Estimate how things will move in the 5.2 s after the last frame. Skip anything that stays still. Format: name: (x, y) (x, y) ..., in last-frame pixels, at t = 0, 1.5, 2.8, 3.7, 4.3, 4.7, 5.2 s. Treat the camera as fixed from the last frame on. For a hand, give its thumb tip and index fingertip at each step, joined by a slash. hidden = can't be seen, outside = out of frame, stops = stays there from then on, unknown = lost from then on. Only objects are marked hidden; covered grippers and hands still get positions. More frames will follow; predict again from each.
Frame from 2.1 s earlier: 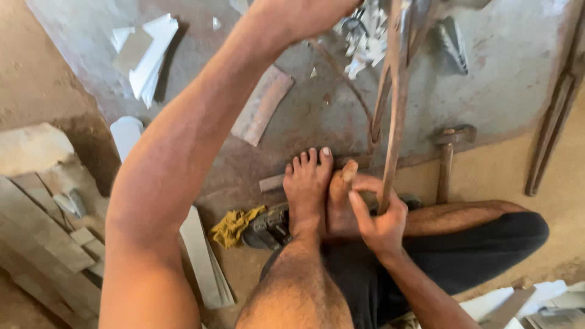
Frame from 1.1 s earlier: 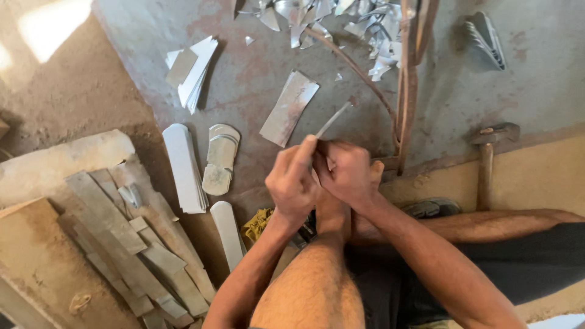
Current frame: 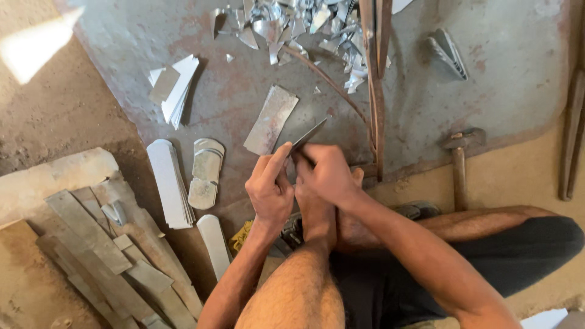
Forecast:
large rusty bench shears: (376, 69) (376, 69) (376, 69) (376, 69) (376, 69) (376, 69) (385, 54)
notched galvanized metal blank: (304, 139) (281, 155) (345, 182) (379, 141) (381, 167) (395, 189) outside
left hand: (279, 168)/(287, 142) (282, 158)/(282, 138) (351, 199)/(361, 173) (368, 203)/(370, 92) (376, 201)/(389, 132) (381, 212)/(404, 145) outside
right hand: (299, 162)/(300, 160) (311, 149)/(296, 117) (326, 226)/(340, 163) (379, 140)/(377, 127) (386, 164)/(384, 142) (433, 200)/(404, 132) (368, 210)/(382, 187)

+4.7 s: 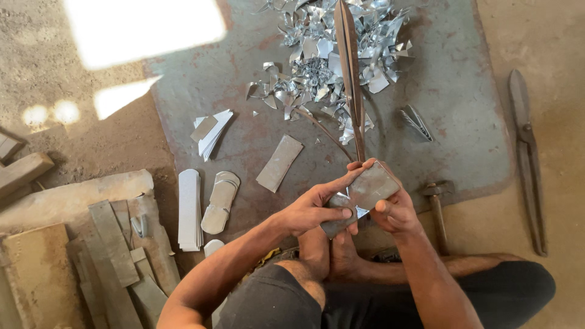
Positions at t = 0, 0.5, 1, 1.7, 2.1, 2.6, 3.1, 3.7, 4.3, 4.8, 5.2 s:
large rusty bench shears: (354, 96) (359, 118) (361, 116) (362, 116) (362, 117) (353, 101) (353, 101) (355, 111) (358, 114) stops
notched galvanized metal blank: (358, 198) (311, 9) (353, 49) (356, 47) (354, 48) (360, 203) (362, 181) (350, 47) (362, 59) (364, 54) (348, 62)
left hand: (349, 215)/(364, 168) (303, 33)/outside (337, 66)/(353, 23) (341, 66)/(354, 22) (338, 62)/(348, 21) (335, 201)/(380, 178) (344, 176)/(354, 162) (329, 43)/(338, 25) (341, 55)/(348, 36) (343, 57)/(351, 35) (343, 67)/(349, 45)
right hand: (382, 203)/(365, 161) (349, 235)/(361, 217) (352, 232)/(351, 236) (356, 213)/(367, 190) (353, 212)/(359, 192) (363, 210)/(364, 195) (368, 185)/(367, 181) (351, 234)/(346, 229) (352, 221)/(351, 206) (356, 206)/(363, 190) (348, 228)/(347, 223)

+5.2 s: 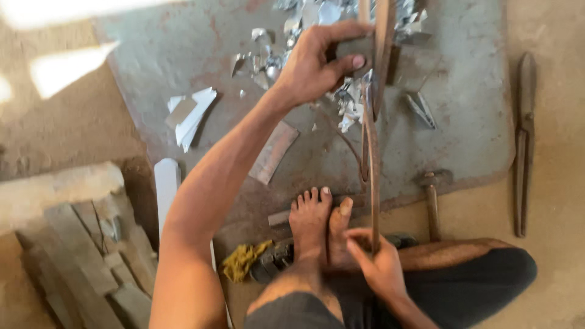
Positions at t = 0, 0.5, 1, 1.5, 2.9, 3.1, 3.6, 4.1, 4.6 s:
large rusty bench shears: (371, 114) (386, 103) stops
notched galvanized metal blank: (367, 55) (286, 69) (282, 176) (290, 187) (298, 187) (294, 183) (277, 196) (273, 180) (312, 170)
left hand: (360, 60)/(372, 32) (280, 94)/(271, 73) (261, 189)/(260, 176) (269, 196)/(275, 184) (284, 207)/(284, 191) (279, 192)/(273, 176) (250, 184)/(269, 176) (254, 187)/(253, 170) (293, 186)/(289, 167)
right hand: (351, 236)/(348, 230) (327, 207)/(333, 179) (283, 205)/(289, 205) (286, 205)/(288, 202) (309, 199)/(306, 192) (321, 193)/(317, 164) (312, 189)/(288, 165) (301, 178)/(281, 148) (308, 176)/(307, 167)

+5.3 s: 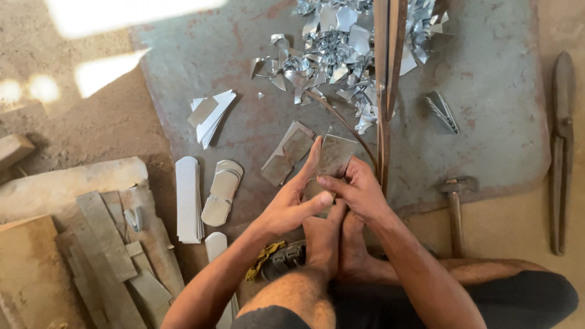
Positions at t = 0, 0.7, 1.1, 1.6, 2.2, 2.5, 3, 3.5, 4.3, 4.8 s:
large rusty bench shears: (384, 96) (384, 96) (384, 96) (393, 102) (396, 98) (400, 92) (399, 97) (397, 101) (397, 100) (395, 105)
notched galvanized metal blank: (329, 169) (329, 176) (333, 90) (356, 89) (355, 83) (357, 81) (355, 84) (360, 64) (359, 60) (357, 56)
left hand: (326, 196)/(317, 142) (325, 186)/(319, 139) (337, 110)/(316, 48) (358, 103)/(347, 44) (357, 101)/(356, 37) (358, 98)/(359, 31) (355, 99)/(363, 34) (361, 109)/(314, 34) (337, 59)/(335, 62) (337, 44)/(333, 48)
right hand: (321, 179)/(321, 167) (330, 178)/(346, 133) (365, 197)/(408, 163) (369, 252)/(365, 246) (381, 244)/(369, 239) (379, 235)/(368, 224) (381, 244)/(369, 228) (379, 229)/(372, 217) (378, 226)/(375, 203) (378, 225)/(387, 196)

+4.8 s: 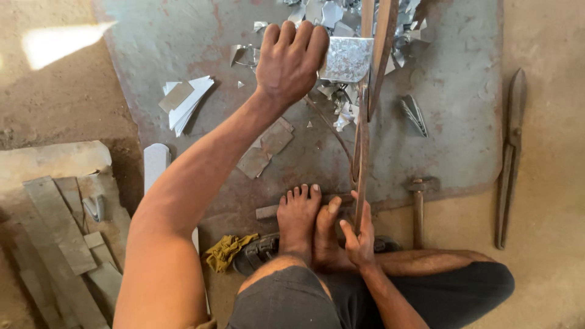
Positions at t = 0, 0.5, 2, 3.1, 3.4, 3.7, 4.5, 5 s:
notched galvanized metal blank: (334, 58) (334, 55) (321, 190) (322, 66) (336, 86) (337, 84) (329, 78) (327, 70)
left hand: (315, 44)/(310, 47) (319, 36)/(315, 37) (308, 166)/(332, 161) (321, 84)/(313, 18) (330, 106)/(334, 47) (333, 104)/(338, 40) (326, 95)/(347, 39) (314, 85)/(355, 36)
right hand: (344, 222)/(354, 195) (343, 226)/(356, 196) (328, 220)/(324, 223) (340, 235)/(350, 216) (345, 244)/(335, 237) (348, 233)/(338, 222) (345, 222)/(344, 204) (345, 217)/(350, 196)

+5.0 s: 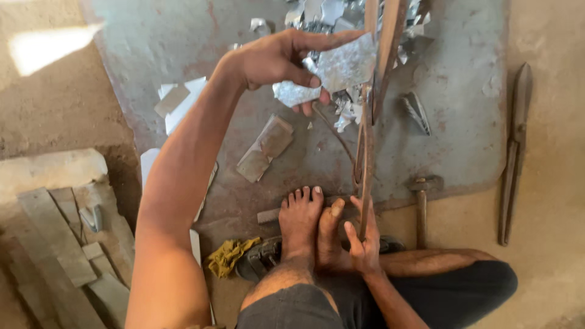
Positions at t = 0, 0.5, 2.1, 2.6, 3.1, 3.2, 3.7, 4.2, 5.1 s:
notched galvanized metal blank: (327, 73) (336, 69) hidden (342, 62) (341, 78) (331, 78) (193, 183) (195, 183) (194, 188)
rectangular metal sheet: (263, 147) (263, 147) (263, 147) (263, 147) (263, 147) (263, 147) (263, 147) (263, 147) (259, 131)
dull notched metal sheet: (266, 150) (266, 150) (266, 150) (266, 150) (266, 150) (266, 150) (266, 150) (266, 150) (261, 129)
left hand: (314, 89)/(357, 37) (320, 77)/(308, 42) unknown
right hand: (348, 222)/(352, 200) (348, 223)/(348, 205) (348, 221)/(359, 195) (348, 222)/(374, 196) (347, 209)/(380, 188) (355, 211)/(390, 191) (357, 209)/(370, 192) (363, 210)/(371, 197) (368, 213)/(372, 202)

